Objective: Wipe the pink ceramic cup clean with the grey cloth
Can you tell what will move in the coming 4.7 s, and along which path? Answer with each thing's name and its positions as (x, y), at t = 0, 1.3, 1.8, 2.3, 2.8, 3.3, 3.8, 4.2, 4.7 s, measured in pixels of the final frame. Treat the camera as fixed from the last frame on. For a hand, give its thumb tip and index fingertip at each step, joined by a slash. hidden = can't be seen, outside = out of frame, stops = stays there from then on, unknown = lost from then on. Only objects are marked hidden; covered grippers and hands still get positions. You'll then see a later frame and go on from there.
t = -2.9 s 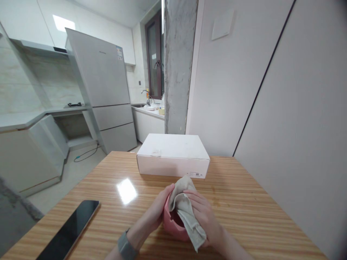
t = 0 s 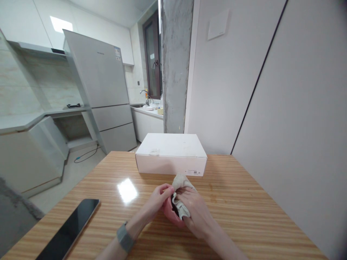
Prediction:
pink ceramic cup: (176, 209) (178, 204) (178, 203) (176, 213) (179, 207) (179, 194) (177, 209) (180, 198) (182, 196)
grey cloth: (181, 194) (187, 194) (185, 192) (184, 202) (185, 196) (190, 186) (184, 198) (188, 194) (191, 192)
left hand: (176, 188)/(176, 193) (178, 190)/(182, 190) (179, 193)/(178, 193) (173, 188)/(176, 197) (179, 191)/(182, 199) (180, 191)/(179, 189) (173, 183)/(181, 189) (176, 186)/(186, 179) (178, 191)/(188, 188)
right hand: (178, 213)/(170, 206) (183, 212)/(175, 204) (181, 208)/(176, 206) (180, 219)/(174, 215) (182, 211)/(177, 211) (183, 200)/(177, 199) (177, 219)/(173, 213) (182, 211)/(178, 208) (186, 209)/(182, 206)

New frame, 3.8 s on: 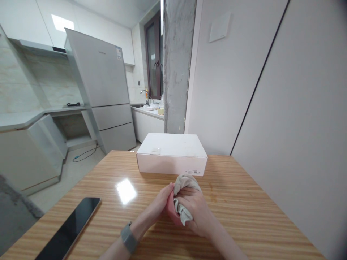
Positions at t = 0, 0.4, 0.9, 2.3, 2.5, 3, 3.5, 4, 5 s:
pink ceramic cup: (178, 207) (181, 196) (183, 195) (183, 193) (182, 196) (179, 201) (179, 205) (181, 198) (178, 201)
grey cloth: (185, 196) (190, 192) (193, 190) (193, 190) (190, 195) (186, 198) (186, 198) (189, 191) (198, 200)
left hand: (174, 182)/(182, 187) (178, 184)/(187, 178) (180, 189)/(189, 187) (179, 189)/(185, 182) unknown
right hand: (179, 217)/(175, 211) (184, 209)/(180, 206) (188, 207)/(184, 204) (188, 206)/(182, 202) (184, 214)/(178, 209) (179, 214)/(174, 208) (181, 217)/(178, 214) (183, 207)/(176, 200) (192, 180)/(185, 180)

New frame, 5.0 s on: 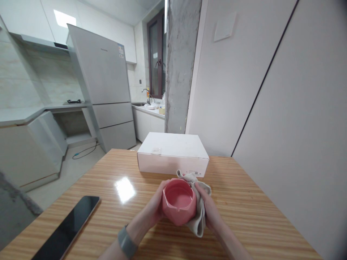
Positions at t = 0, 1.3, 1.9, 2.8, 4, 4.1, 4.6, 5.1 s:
pink ceramic cup: (179, 202) (183, 200) (182, 195) (182, 194) (188, 208) (188, 208) (184, 194) (187, 206)
grey cloth: (199, 202) (200, 197) (198, 193) hidden (199, 194) (199, 193) (198, 188) (197, 191)
left hand: (170, 180)/(179, 184) (172, 182)/(183, 187) (172, 181)/(182, 184) (174, 183)/(181, 185) (177, 187)/(188, 200) (177, 188)/(188, 199) (175, 186)/(182, 187) (177, 189)/(187, 195)

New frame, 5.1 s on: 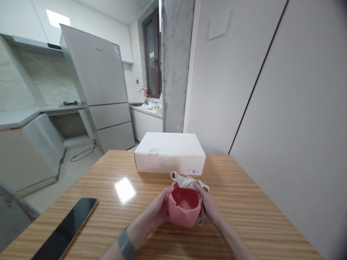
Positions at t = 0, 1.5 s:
left hand: (174, 187)/(184, 193) (169, 181)/(178, 192)

